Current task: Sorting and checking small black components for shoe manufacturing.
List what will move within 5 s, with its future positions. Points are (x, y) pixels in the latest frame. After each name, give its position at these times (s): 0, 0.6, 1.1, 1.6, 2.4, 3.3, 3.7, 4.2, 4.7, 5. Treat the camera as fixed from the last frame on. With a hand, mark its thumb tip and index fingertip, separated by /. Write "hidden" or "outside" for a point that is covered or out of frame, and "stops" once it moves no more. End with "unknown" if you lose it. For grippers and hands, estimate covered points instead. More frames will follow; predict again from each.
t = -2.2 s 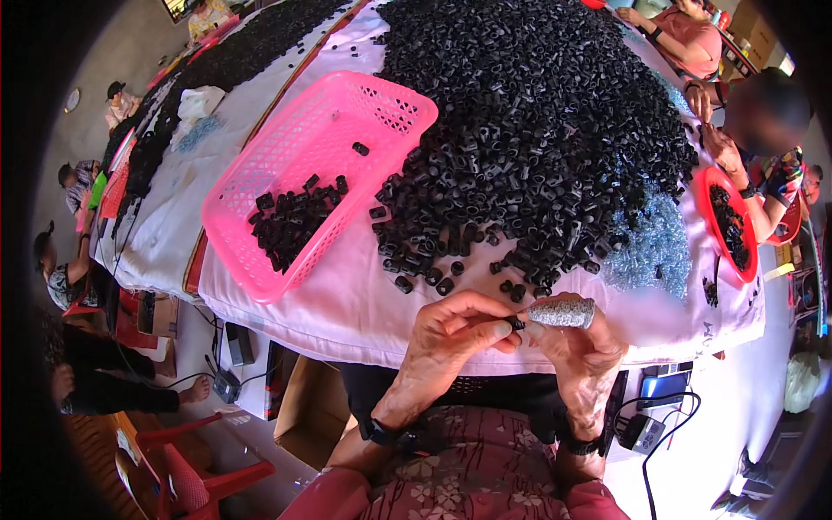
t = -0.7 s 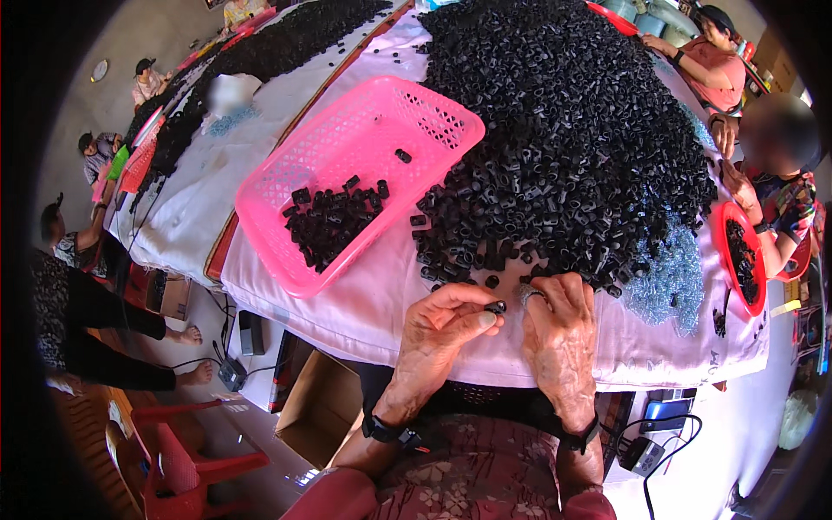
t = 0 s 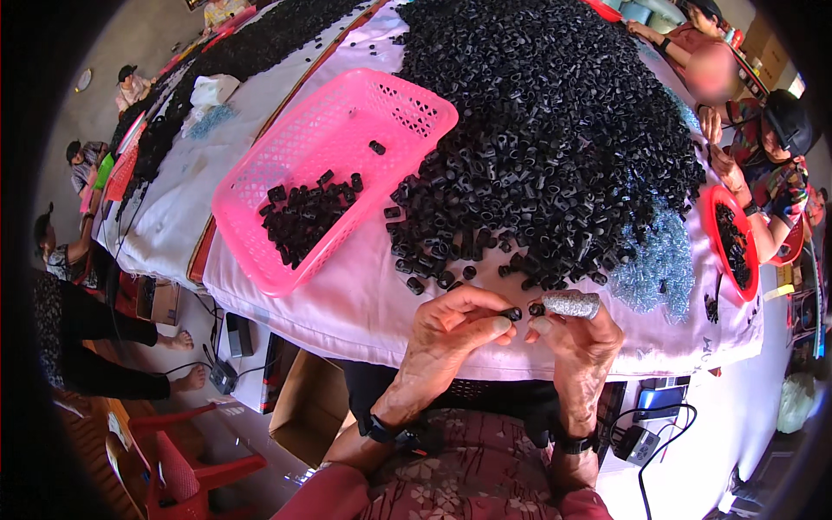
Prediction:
black plastic cord-lock housing: (511, 315) (516, 314) (516, 313) (515, 313) (506, 306) (522, 313) (526, 323) (522, 326) (520, 317) hidden
small black plastic plunger: (537, 309) (528, 312) (526, 309) (523, 310) (510, 305) (527, 311) (529, 320) (526, 324) (527, 316) hidden
left hand: (501, 323)/(504, 305) (507, 322)/(512, 308) (508, 323)/(514, 307) (505, 324)/(511, 309) (501, 319)/(502, 301) (508, 321)/(510, 305) (512, 326)/(515, 318) (516, 323)/(520, 326) (512, 330)/(514, 306) (342, 220)/(330, 204)
right hand: (537, 326)/(550, 299) (533, 322)/(543, 302) (528, 319)/(539, 301) (524, 322)/(536, 305) (519, 312)/(526, 301) (514, 332)/(536, 305) (502, 330)/(532, 310) (501, 333)/(528, 316) (502, 333)/(534, 300) (519, 317)/(537, 300)

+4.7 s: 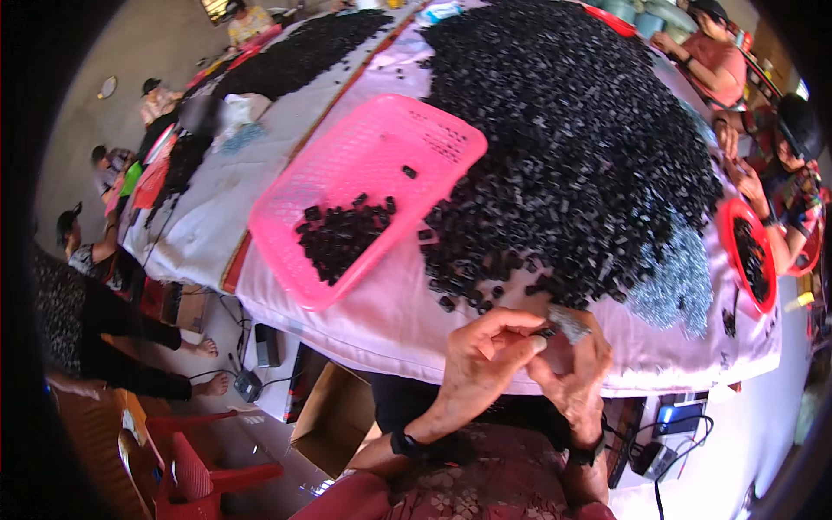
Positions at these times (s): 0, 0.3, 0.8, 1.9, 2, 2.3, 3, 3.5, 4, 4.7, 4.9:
black plastic cord-lock housing: hidden hidden (492, 295) (526, 332) (527, 332) (525, 330) (525, 327) (530, 330) (537, 338) (527, 335) (527, 331)
left hand: (536, 345)/(539, 322) (380, 241)/(369, 226) (492, 305)/(494, 287) (528, 344)/(529, 325) (528, 344)/(529, 325) (525, 342)/(527, 322) (526, 340)/(530, 319) (528, 348)/(529, 317) (529, 354)/(534, 330) (526, 346)/(528, 321) (525, 350)/(528, 323)
right hand: (527, 348)/(557, 316) (543, 332)/(560, 317) (605, 327)/(610, 314) (644, 340)/(647, 334) (641, 338)/(644, 332) (644, 330)/(645, 321) (638, 337)/(641, 326) (631, 332)/(637, 317) (557, 341)/(564, 322) (544, 348)/(542, 327) (570, 339)/(578, 316)

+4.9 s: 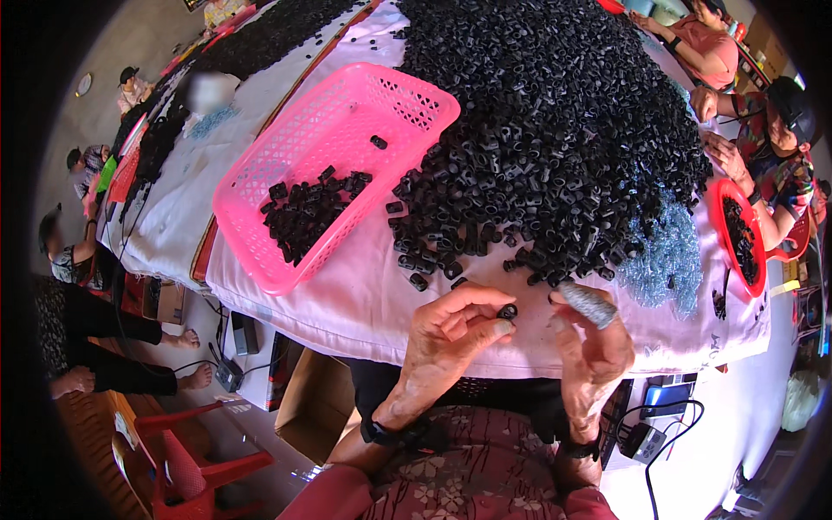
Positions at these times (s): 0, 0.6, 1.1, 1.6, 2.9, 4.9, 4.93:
black plastic cord-lock housing: (507, 312) (487, 298) (481, 300) (479, 298) (525, 316) stops
small black plastic plunger: hidden hidden hidden hidden (556, 311) (535, 316) (535, 315)
left hand: (505, 332)/(508, 303) (485, 312)/(486, 288) (477, 311)/(479, 289) (473, 312)/(478, 286) (518, 329)/(523, 306) (522, 334)/(530, 312) (521, 334)/(529, 313)
right hand: (554, 321)/(562, 296) (564, 291)/(561, 274) (515, 292)/(512, 273) (517, 330)/(516, 321) (556, 320)/(562, 305) (540, 326)/(544, 311) (540, 327)/(544, 313)

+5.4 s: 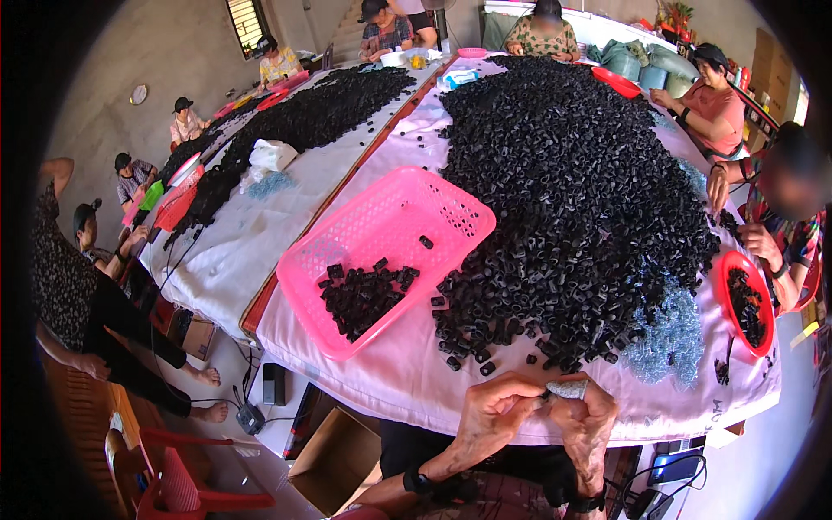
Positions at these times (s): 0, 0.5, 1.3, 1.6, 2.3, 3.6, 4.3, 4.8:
black plastic cord-lock housing: hidden hidden hidden hidden hidden (494, 367) (516, 378) (528, 384)
left hand: (533, 404)/(542, 390) (540, 395)/(543, 385) (535, 392)/(539, 387) (531, 387)/(538, 386) (534, 385)/(540, 384) (494, 377)/(495, 363) (513, 387)/(520, 371) (520, 387)/(534, 371)
right hand: (554, 400)/(557, 391) (526, 400)/(556, 377) (523, 399)/(550, 388) (525, 397)/(553, 383) (528, 395)/(553, 383) (652, 378)/(650, 372) (606, 395)/(617, 396) (619, 401)/(628, 400)

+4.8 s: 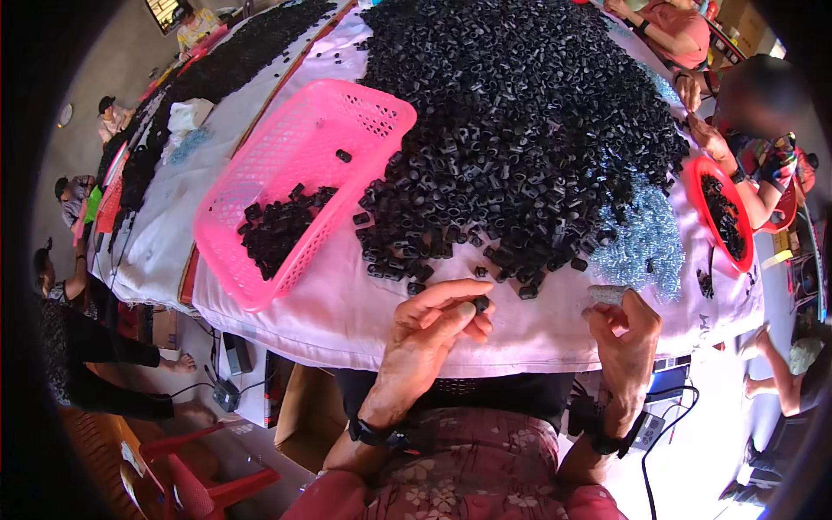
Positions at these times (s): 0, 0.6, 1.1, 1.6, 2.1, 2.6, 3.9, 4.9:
black plastic cord-lock housing: (480, 303) (486, 312) (493, 308) (500, 310) (495, 308) (445, 284) (481, 288) (514, 313)
left hand: (469, 308)/(484, 287) (476, 313)/(481, 293) (477, 313)/(484, 298) (487, 317)/(493, 303) (483, 315)/(488, 301) (433, 294)/(440, 273) (470, 298)/(477, 277) (503, 320)/(508, 306)
right hand: (595, 315)/(604, 314) (585, 307)/(593, 307) (525, 314)/(526, 289) (524, 320)/(524, 297) (518, 319)/(520, 296) (490, 297)/(482, 272) (504, 319)/(507, 313) (535, 315)/(542, 293)

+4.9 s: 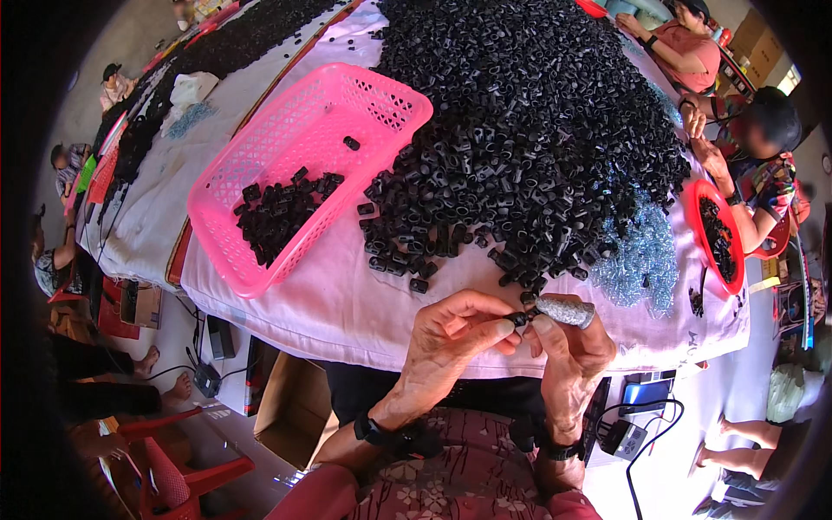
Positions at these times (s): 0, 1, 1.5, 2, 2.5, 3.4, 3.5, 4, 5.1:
small black plastic plunger: (532, 313) (530, 315) (529, 315) (530, 318) (514, 312) (515, 313) (515, 314) (516, 319) hidden
right hand: (538, 322)/(546, 301) (535, 324)/(544, 305) (534, 321)/(544, 305) (538, 321)/(542, 307) (525, 318)/(529, 302) (488, 333)/(520, 301) stops

